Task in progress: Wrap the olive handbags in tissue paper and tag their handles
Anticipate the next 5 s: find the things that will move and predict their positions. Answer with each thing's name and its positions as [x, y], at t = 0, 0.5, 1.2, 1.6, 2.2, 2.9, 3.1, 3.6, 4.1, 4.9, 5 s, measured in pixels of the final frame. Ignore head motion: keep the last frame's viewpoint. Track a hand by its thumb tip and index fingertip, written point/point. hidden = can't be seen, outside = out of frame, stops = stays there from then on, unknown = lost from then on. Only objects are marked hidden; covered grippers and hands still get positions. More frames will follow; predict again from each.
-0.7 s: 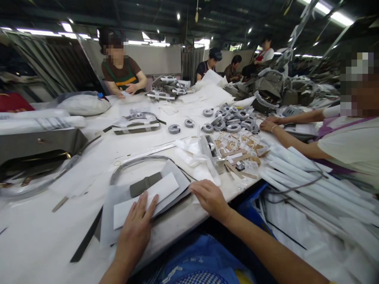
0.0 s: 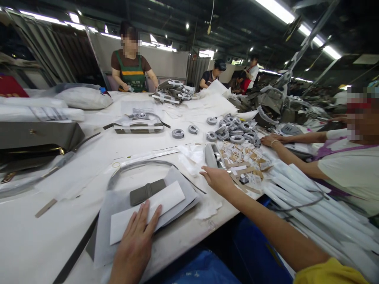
olive handbag with tissue and white foam pad: [145, 209] [144, 213] [137, 205] [130, 205] [131, 204] [132, 202] [132, 203] [131, 205] stops
bunch of white tissue strips: [198, 170] [201, 181] [201, 181] [202, 181] [202, 185] [202, 186] [204, 186] [206, 185] [204, 185] [204, 187] [204, 188]
left hand: [145, 230]/[160, 209] [143, 231]/[160, 211] [141, 226]/[138, 206] [135, 224]/[133, 205] [137, 224]/[137, 206] [135, 223]/[138, 207] [136, 223]/[138, 207] [137, 224]/[137, 207] stops
right hand: [201, 175]/[203, 171] [187, 221]/[184, 215] [176, 217]/[171, 204] [207, 160]/[200, 158] [206, 200]/[205, 194] [186, 159]/[189, 155] [190, 174]/[184, 163] [231, 208]/[215, 200] [190, 188]/[186, 174] [192, 184]/[190, 167] [195, 189]/[190, 173]

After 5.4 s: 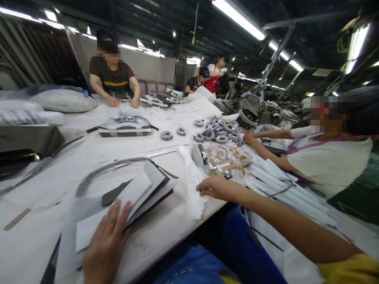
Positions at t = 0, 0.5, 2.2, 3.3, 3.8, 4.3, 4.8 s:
olive handbag with tissue and white foam pad: [121, 207] [121, 207] [120, 202] [120, 216] stops
translucent tissue strip: hidden hidden hidden hidden [152, 247] [154, 236] [156, 235]
left hand: [128, 223]/[128, 205] [128, 222]/[128, 204] [122, 221]/[119, 201] [121, 233]/[135, 213] [134, 230]/[144, 210] [129, 233]/[145, 211] [128, 232]/[144, 211]
right hand: [203, 197]/[197, 195] [196, 177]/[191, 171] unknown

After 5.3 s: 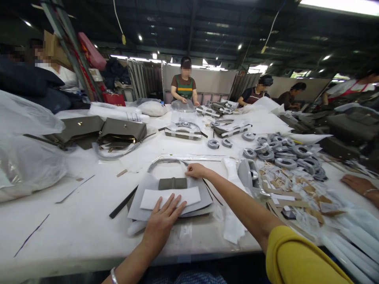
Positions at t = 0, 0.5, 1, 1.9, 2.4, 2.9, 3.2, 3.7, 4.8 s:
translucent tissue strip: [186, 229] [185, 230] [184, 226] [193, 197] [194, 195] [193, 196] [193, 196] [194, 194] [195, 199]
left hand: [171, 213]/[185, 203] [170, 213]/[186, 203] [170, 210]/[185, 201] [170, 212]/[184, 200] [174, 220]/[193, 211] unknown
right hand: [186, 176]/[187, 174] [187, 175]/[190, 173] [186, 158]/[195, 158] [192, 211]/[185, 205] [190, 213]/[186, 212] [246, 177]/[239, 166] [188, 185]/[186, 178] [193, 187]/[191, 185] [199, 243]/[195, 241]

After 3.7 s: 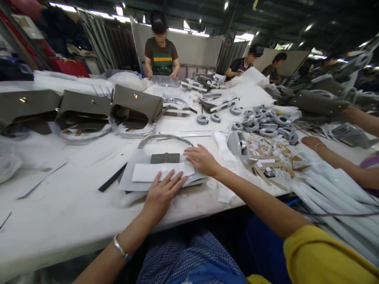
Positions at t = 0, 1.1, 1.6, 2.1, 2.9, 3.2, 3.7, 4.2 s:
left hand: [170, 188]/[186, 177] [171, 189]/[188, 179] [173, 190]/[188, 178] [178, 188]/[188, 177] stops
right hand: [187, 161]/[184, 159] [196, 208]/[192, 207] [197, 183]/[188, 180] [203, 198]/[192, 194] [192, 204]/[189, 200] [193, 192]/[191, 191] [195, 194]/[190, 195] [193, 193]/[189, 195]

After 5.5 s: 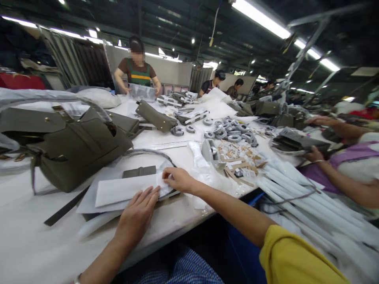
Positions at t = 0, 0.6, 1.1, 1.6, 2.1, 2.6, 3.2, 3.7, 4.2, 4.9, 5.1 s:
right hand: [166, 183]/[165, 180] [217, 150]/[216, 153] [223, 147]/[218, 149] [227, 171]/[225, 175] [229, 172]/[228, 175] [226, 195]/[224, 195] [168, 209]/[173, 200] [165, 199]/[165, 193] [163, 197]/[165, 192] [164, 189]/[166, 190] [164, 190]/[164, 188]

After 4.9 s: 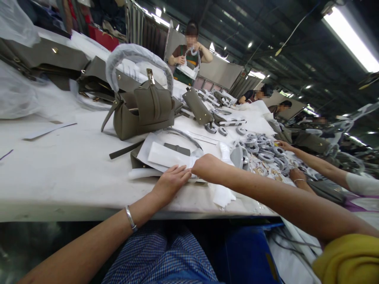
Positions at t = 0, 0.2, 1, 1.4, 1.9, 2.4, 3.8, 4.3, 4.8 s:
olive handbag with tissue and white foam pad: [171, 159] [170, 159] [170, 159] [172, 159] [174, 159] [175, 159] [186, 158] [186, 152] [185, 151]
translucent tissue strip: [193, 166] [192, 167] [195, 167] [195, 166] [196, 164] [193, 167] [207, 157] [207, 146] [207, 145]
left hand: [185, 179]/[192, 175] [187, 179]/[193, 175] [185, 179]/[193, 173] [184, 177]/[192, 173] [183, 177]/[193, 174] [182, 179]/[193, 172] [171, 176]/[179, 160] [165, 168]/[176, 155] [164, 167]/[174, 155]
right hand: [198, 172]/[198, 174] [197, 173]/[196, 172] [194, 166]/[195, 163] [194, 168]/[192, 155] [193, 147]/[193, 148] [191, 160]/[189, 147] [198, 174]/[200, 175] [222, 170]/[216, 165] [232, 164]/[230, 166]

